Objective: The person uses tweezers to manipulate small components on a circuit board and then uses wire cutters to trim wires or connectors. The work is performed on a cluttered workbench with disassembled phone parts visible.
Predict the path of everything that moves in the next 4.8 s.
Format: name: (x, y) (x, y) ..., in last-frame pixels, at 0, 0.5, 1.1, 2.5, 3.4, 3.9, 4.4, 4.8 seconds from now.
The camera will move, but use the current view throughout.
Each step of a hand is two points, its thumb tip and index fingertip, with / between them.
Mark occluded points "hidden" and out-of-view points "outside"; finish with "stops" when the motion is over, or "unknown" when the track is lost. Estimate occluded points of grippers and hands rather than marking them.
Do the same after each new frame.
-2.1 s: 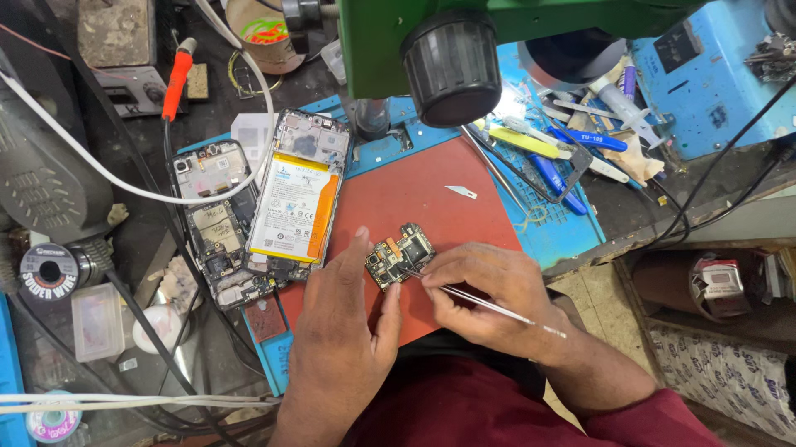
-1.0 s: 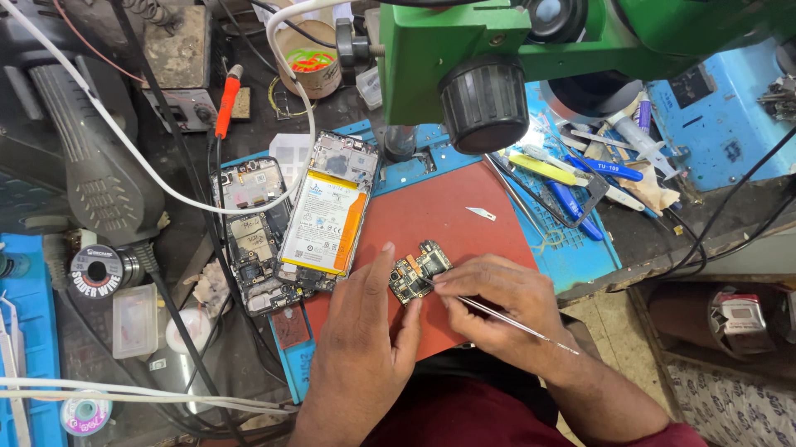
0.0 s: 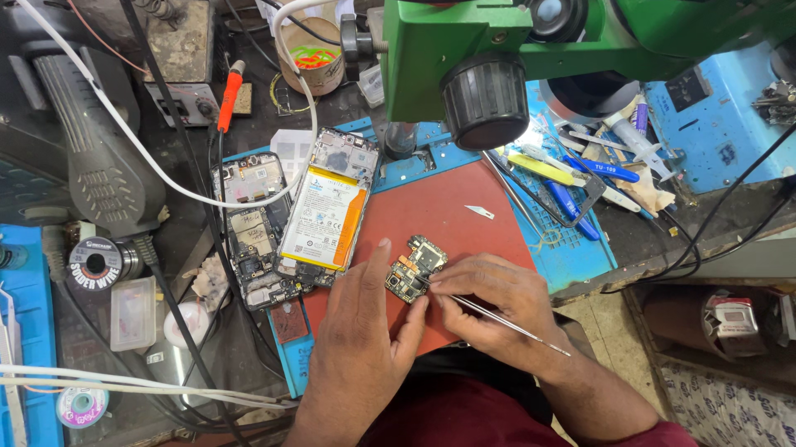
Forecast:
small phone circuit board: (415, 268) (415, 269) (415, 270) (416, 280) (405, 279) stops
metal tweezers: (496, 318) (497, 320) (496, 323) (516, 303) (491, 297) (489, 299) (494, 299) (485, 306)
phone frame with yellow-edged battery: (328, 206) (328, 206) (334, 206) (406, 194) stops
left hand: (424, 306)/(383, 241) (423, 307)/(383, 243) (367, 255)/(312, 174) (418, 319)/(387, 251) (427, 319)/(358, 224) stops
right hand: (439, 297)/(439, 283) (439, 299)/(438, 283) (445, 302)/(441, 287) (459, 287)/(456, 272) (433, 281)/(429, 266) (426, 286)/(423, 271) (432, 282)/(427, 268) (424, 290)/(418, 278)

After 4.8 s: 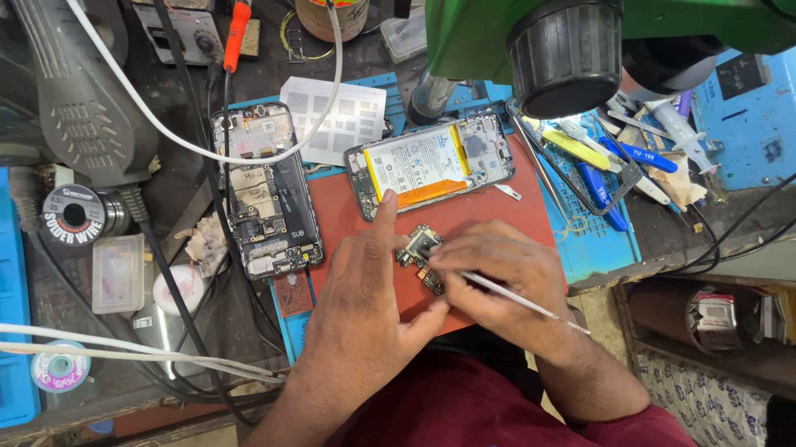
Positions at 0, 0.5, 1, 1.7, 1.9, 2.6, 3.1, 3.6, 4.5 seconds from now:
small phone circuit board: (423, 258) (423, 259) (423, 260) (425, 259) (425, 259) (416, 266) (407, 280) (427, 276) (420, 269)
metal tweezers: (510, 294) (515, 289) (516, 294) (521, 293) (522, 297) (552, 267) (541, 272) (541, 302) (535, 307)
left hand: (444, 305)/(387, 194) (448, 303)/(388, 194) (446, 305)/(387, 194) (446, 304)/(389, 194) (447, 305)/(388, 193) (398, 257)/(397, 257) (404, 298)/(378, 260) (445, 310)/(407, 229) (441, 310)/(397, 216)
right hand: (443, 271)/(438, 258) (450, 262)/(446, 249) (448, 273)/(445, 259) (451, 274)/(449, 260) (453, 275)/(454, 261) (486, 250)/(491, 236) (468, 266)/(470, 246) (460, 283)/(467, 270) (454, 283)/(466, 273)

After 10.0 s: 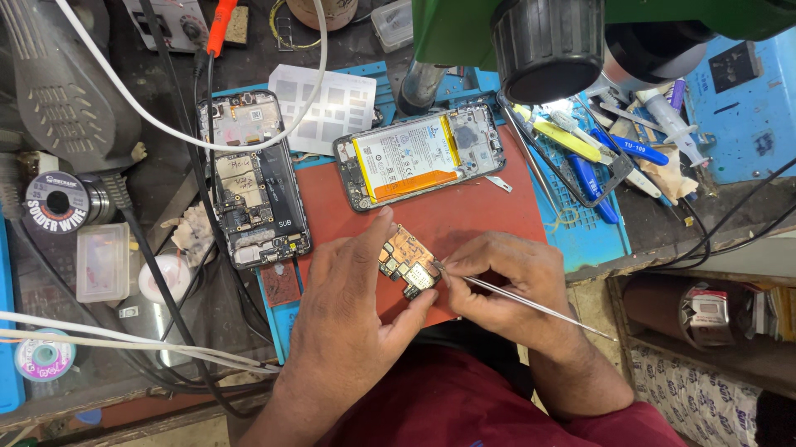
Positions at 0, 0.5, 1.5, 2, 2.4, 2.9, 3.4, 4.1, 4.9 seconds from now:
metal tweezers: (525, 300) (525, 300) (529, 302) (527, 299) (531, 283) (521, 298) (515, 299) (516, 314) (518, 307)
left hand: (428, 301)/(385, 212) (428, 302)/(386, 209) (431, 301)/(382, 211) (429, 302)/(382, 210) (422, 309)/(403, 219) stops

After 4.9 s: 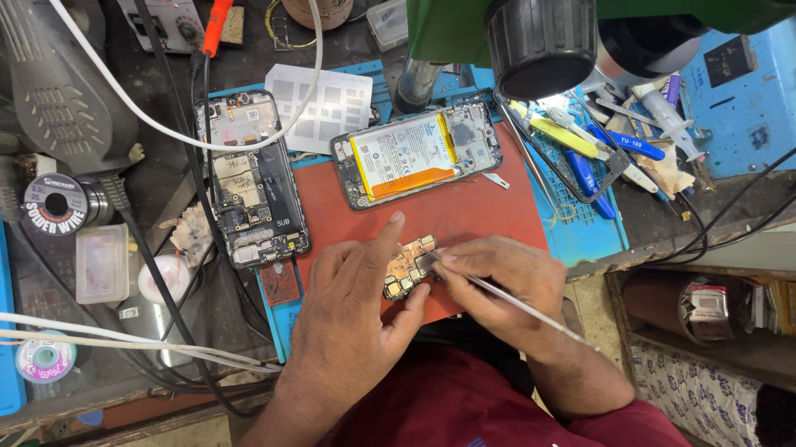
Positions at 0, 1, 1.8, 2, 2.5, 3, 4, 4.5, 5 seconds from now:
metal tweezers: (516, 303) (517, 283) (524, 281) (527, 279) (514, 290) (541, 297) (514, 301) stops
right hand: (440, 267)/(449, 259) (440, 263)/(448, 249) (445, 266)/(451, 255) (450, 269)/(456, 258) (442, 270)/(449, 258) (487, 258)/(493, 251) (448, 279)/(452, 266) stops

